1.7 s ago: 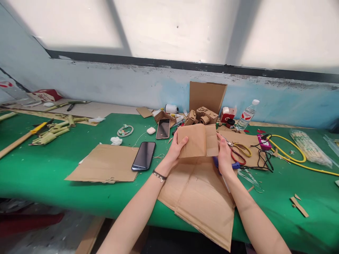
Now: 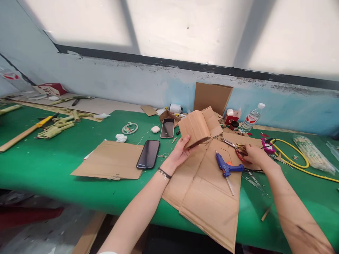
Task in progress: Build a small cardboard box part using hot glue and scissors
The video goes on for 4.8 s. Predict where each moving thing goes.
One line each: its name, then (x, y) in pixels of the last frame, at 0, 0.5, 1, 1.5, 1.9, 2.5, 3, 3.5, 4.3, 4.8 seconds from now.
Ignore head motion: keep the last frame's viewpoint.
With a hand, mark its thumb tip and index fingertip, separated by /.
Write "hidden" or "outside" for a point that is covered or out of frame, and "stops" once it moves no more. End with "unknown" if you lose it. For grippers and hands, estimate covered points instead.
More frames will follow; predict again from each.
folded cardboard box part: (199, 127) (201, 114) (215, 116) (217, 116) (212, 117) stops
red-handled scissors: (238, 150) (233, 147) (231, 151) (229, 152) (226, 152) (228, 151) (228, 152) stops
left hand: (190, 135)/(191, 132) (195, 119)/(191, 120) (214, 120)/(204, 117) (217, 122)/(205, 112) (210, 122)/(201, 116) (210, 122)/(201, 118) (212, 124)/(204, 119) (208, 123)/(202, 115) stops
right hand: (245, 156)/(245, 152) (230, 149)/(224, 145) (232, 153)/(219, 150) (232, 148)/(216, 151) (229, 150)/(213, 152) (231, 150)/(215, 151) (227, 149)/(215, 153) (225, 151)/(214, 155) (226, 151)/(215, 155) (222, 150)/(216, 156)

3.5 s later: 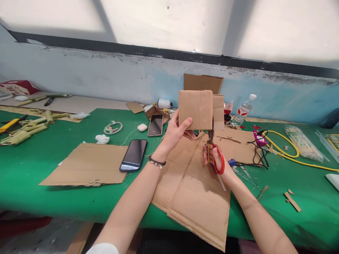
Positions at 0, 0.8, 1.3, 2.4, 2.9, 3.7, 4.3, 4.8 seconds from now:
folded cardboard box part: (200, 110) (200, 111) (200, 110) (204, 112) (203, 112) (201, 112) (196, 122) (186, 138)
red-handled scissors: (213, 150) (215, 149) (214, 150) (216, 151) (216, 152) (214, 150) (231, 143) (232, 157)
left hand: (194, 118)/(189, 109) (195, 118)/(189, 110) (194, 118)/(190, 111) (197, 122)/(192, 118) (196, 121)/(192, 117) (193, 118)/(187, 113) (177, 111)/(177, 112) (175, 114)/(179, 121)
right hand: (214, 147)/(204, 151) (215, 147)/(205, 151) (212, 146)/(206, 152) (214, 146)/(207, 152) (211, 147)/(209, 157) (214, 147)/(204, 154) (234, 139)/(219, 144) unknown

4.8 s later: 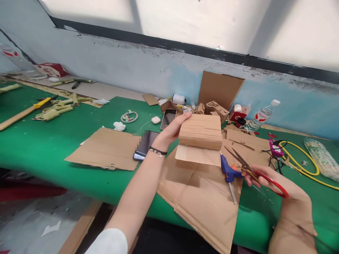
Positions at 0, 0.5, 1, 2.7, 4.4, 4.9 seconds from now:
folded cardboard box part: (200, 137) (202, 143) (206, 149) (204, 146) (203, 143) (207, 144)
red-handled scissors: (249, 165) (246, 180) (244, 180) (239, 176) (233, 173) (233, 174)
left hand: (193, 111)/(194, 119) (199, 116)/(198, 123) (206, 121)/(203, 129) (203, 118)/(201, 126) (200, 114)/(198, 122) (204, 116)/(203, 124)

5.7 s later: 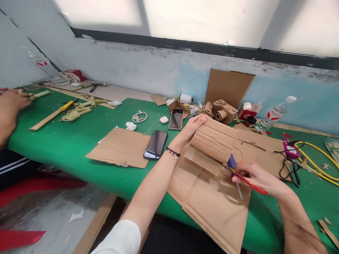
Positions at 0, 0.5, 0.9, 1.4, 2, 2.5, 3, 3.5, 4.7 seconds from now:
folded cardboard box part: (213, 143) (219, 142) (222, 142) (219, 141) (201, 124) (222, 133) (223, 158) (216, 166) (210, 152)
red-handled scissors: (240, 177) (255, 178) (264, 180) (259, 162) (255, 148) (252, 145) (252, 145) (252, 145) (245, 148)
left hand: (209, 116)/(210, 123) (211, 118)/(213, 122) (216, 120)/(216, 123) (215, 126)/(212, 116) (187, 112)/(183, 114) (205, 126)/(197, 130) (223, 146)/(222, 129) (223, 160)/(219, 148) (213, 136)/(207, 139)
right hand: (228, 180)/(243, 181) (241, 179)/(248, 182) (248, 181)/(251, 183) unknown

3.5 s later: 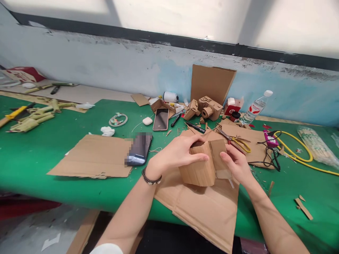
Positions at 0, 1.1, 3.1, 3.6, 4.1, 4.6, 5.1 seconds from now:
folded cardboard box part: (204, 164) (197, 151) (205, 164) (200, 161) (211, 175) (197, 135) (196, 132)
red-handled scissors: (228, 139) (232, 142) (232, 140) (232, 140) (232, 140) (233, 142) (247, 146)
left hand: (210, 157)/(206, 145) (200, 134)/(194, 137) (207, 136)/(210, 145) (205, 144)/(201, 144) (213, 143)/(216, 152) (192, 125)/(188, 124) (191, 125)/(185, 122)
right hand: (220, 153)/(215, 153) (234, 143)/(232, 141) unknown

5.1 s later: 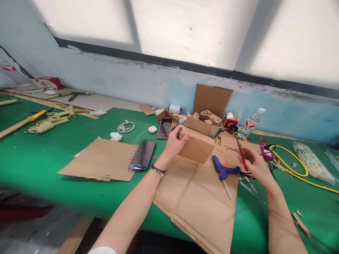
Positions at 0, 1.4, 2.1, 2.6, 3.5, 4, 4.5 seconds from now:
folded cardboard box part: (197, 141) (197, 146) (198, 149) (201, 152) (206, 158) stops
red-handled scissors: (243, 157) (237, 169) (239, 170) (238, 169) hidden hidden (235, 171)
left hand: (193, 134)/(187, 132) (194, 138)/(191, 133) (196, 141)/(194, 135) (199, 143)/(197, 137) (206, 149)/(203, 144) stops
right hand: (238, 157)/(239, 151) (232, 173)/(228, 169) (234, 176)/(230, 171) (233, 174)/(229, 172) unknown

